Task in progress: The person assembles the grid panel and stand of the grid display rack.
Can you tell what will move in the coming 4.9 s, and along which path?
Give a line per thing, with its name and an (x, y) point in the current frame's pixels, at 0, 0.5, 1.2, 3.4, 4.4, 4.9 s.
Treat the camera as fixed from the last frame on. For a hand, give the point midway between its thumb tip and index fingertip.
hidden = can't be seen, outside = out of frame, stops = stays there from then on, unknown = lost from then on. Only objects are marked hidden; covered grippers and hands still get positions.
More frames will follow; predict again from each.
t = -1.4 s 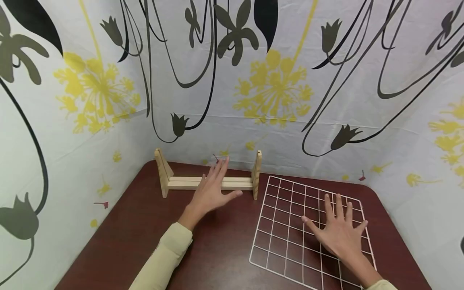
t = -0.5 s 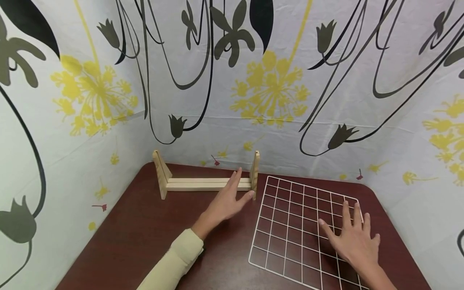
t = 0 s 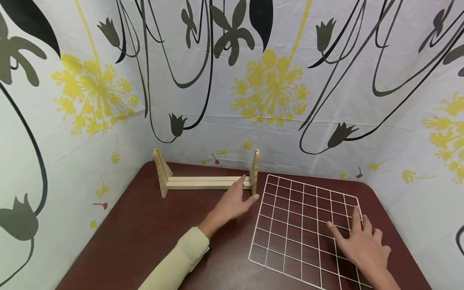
white wire grid panel: (311, 228) (311, 228) (311, 228) (312, 228) (313, 224) (321, 219)
left hand: (255, 184) (263, 200) (269, 205) (268, 209) (264, 204) (267, 199)
right hand: (349, 214) (359, 222) (367, 244) (372, 244) (374, 237) unknown

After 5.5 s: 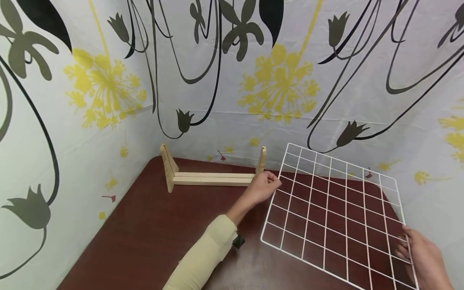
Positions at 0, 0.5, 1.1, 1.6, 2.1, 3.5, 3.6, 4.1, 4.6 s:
white wire grid panel: (337, 209) (337, 199) (319, 197) (290, 195) (269, 195) (266, 189) (266, 189) (270, 187) (272, 185)
left hand: (283, 183) (275, 175) (252, 180) (229, 178) (215, 177) (213, 172) (213, 172) (216, 172) (217, 171)
right hand: (409, 231) (418, 231) (397, 223) (361, 210) (336, 203) (310, 193) (299, 192) (267, 179) (263, 168)

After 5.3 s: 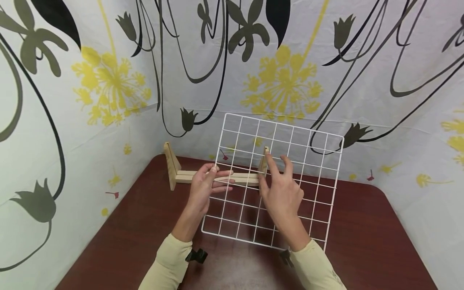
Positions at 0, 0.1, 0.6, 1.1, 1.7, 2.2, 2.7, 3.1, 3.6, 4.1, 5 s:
white wire grid panel: (276, 183) (276, 182) (281, 181) (286, 181) (288, 183) (288, 184) (286, 185) (288, 184) (292, 181) (296, 181) (300, 182)
wooden rack stand: (218, 178) (218, 178) (218, 178) (218, 178) (218, 178) (218, 178) (218, 178) (218, 177) (223, 177) (234, 178) (255, 180)
left hand: (223, 169) (223, 169) (229, 169) (228, 167) (186, 153) (166, 146) (167, 146) (173, 145) (178, 144) (190, 146) (213, 146)
right hand: (267, 163) (268, 163) (276, 162) (281, 163) (282, 165) (284, 165) (280, 167) (281, 166) (285, 165) (289, 164) (295, 164)

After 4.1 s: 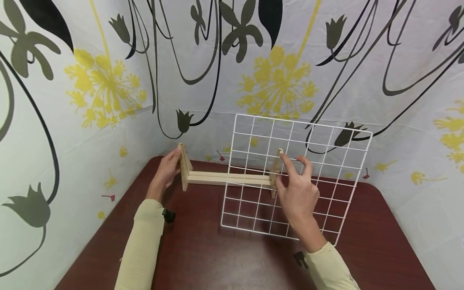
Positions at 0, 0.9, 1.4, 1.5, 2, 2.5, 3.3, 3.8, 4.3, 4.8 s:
white wire grid panel: (291, 180) (295, 181) (299, 179) (299, 179) (298, 176) (295, 159) (296, 124) (295, 107) (287, 105) (288, 107)
wooden rack stand: (230, 179) (251, 180) (263, 180) stops
left hand: (186, 147) (209, 147) (223, 146) (224, 146) stops
right hand: (285, 164) (291, 164) (293, 163) (293, 163) (293, 162) (289, 146) (291, 109) (285, 93) (277, 91) (277, 92)

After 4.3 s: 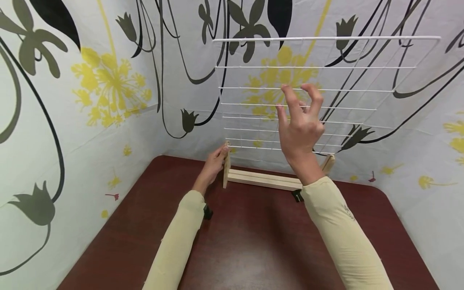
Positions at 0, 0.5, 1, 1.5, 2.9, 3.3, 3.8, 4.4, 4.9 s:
left hand: (232, 144) (232, 144) (231, 144) (232, 144) (231, 138) (236, 112) stops
right hand: (286, 92) (286, 93) (288, 91) (285, 91) (284, 100) (290, 105) (290, 112) (363, 120) (358, 125)

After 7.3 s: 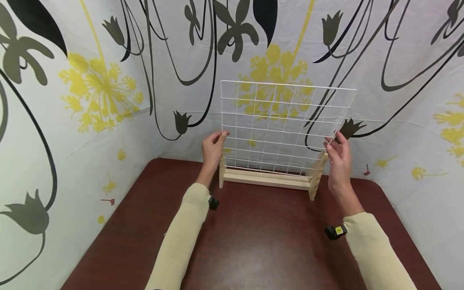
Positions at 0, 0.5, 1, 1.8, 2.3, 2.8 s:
right hand: (337, 139) (334, 141) (331, 143) (327, 147) stops

